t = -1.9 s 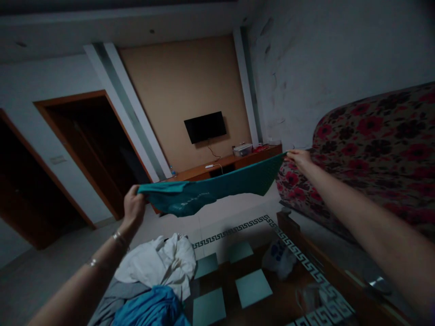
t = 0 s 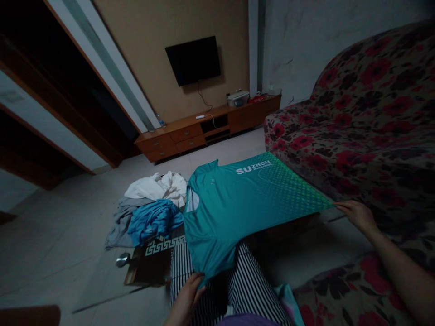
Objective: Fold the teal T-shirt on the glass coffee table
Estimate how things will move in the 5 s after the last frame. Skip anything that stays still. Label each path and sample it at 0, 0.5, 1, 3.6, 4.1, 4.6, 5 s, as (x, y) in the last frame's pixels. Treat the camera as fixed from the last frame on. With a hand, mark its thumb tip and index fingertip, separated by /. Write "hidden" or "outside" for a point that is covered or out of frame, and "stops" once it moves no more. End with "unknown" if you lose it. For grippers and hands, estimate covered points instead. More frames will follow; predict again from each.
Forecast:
teal Suzhou T-shirt: (241, 201) (247, 205) (241, 203) (251, 222) (249, 219) (232, 203) (235, 205)
left hand: (204, 287)/(208, 278) (223, 317)/(228, 308) (205, 278)/(204, 273) (210, 314)/(219, 310) (186, 241)/(189, 246) unknown
right hand: (338, 206)/(334, 205) (349, 210)/(346, 208) (357, 211)/(350, 203) (376, 231)/(372, 227) (356, 196)/(353, 193) (293, 161)/(293, 162) (283, 163)/(284, 164)

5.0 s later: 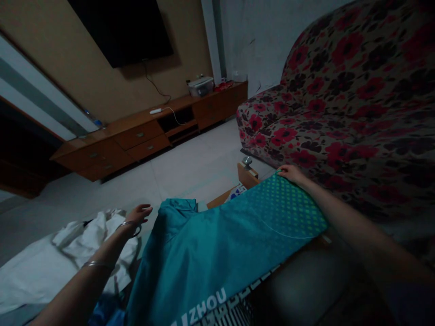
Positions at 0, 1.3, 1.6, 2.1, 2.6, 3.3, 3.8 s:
teal Suzhou T-shirt: (221, 249) (232, 253) (218, 246) (208, 263) (209, 280) (205, 278) (214, 258)
left hand: (155, 205)/(152, 208) outside outside outside (161, 312)/(156, 294) (137, 323)/(139, 325) (149, 267)/(145, 264)
right hand: (276, 174)/(277, 174) (204, 218)/(202, 220) (133, 314)/(144, 296) (147, 301)/(144, 302) (162, 266)/(156, 267) (156, 257)/(159, 254) (154, 262)/(158, 252)

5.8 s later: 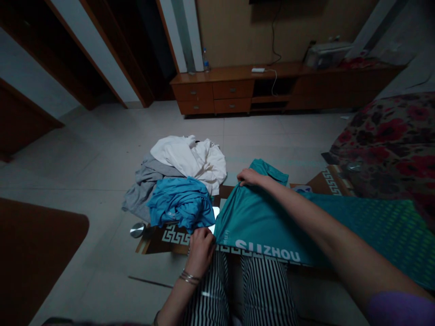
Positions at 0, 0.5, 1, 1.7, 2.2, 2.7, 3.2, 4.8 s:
teal Suzhou T-shirt: (289, 226) (298, 229) (297, 227) (292, 227) (292, 228) (329, 224) (317, 223) (276, 196)
left hand: (208, 246)/(214, 242) (237, 185)/(236, 183) (238, 187)/(239, 186) (239, 186)/(239, 185) (240, 186)/(237, 185) (261, 190)/(264, 190) (252, 182)/(250, 185) unknown
right hand: (241, 186)/(241, 183) (239, 186)/(239, 182) (285, 169)/(284, 170) (257, 156)/(262, 161) (259, 160)/(260, 159) (342, 150)/(338, 148) (293, 138)/(288, 138) outside

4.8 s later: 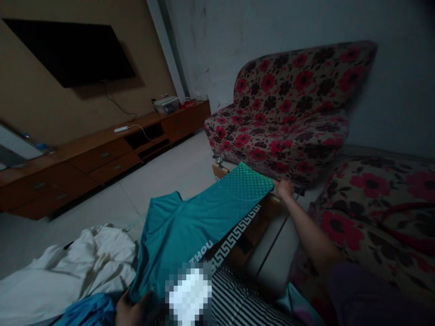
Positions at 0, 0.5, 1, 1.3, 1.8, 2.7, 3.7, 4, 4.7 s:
teal Suzhou T-shirt: (197, 222) (213, 227) (229, 238) (230, 241) (224, 247) (238, 228) (238, 229) (238, 228) (232, 229)

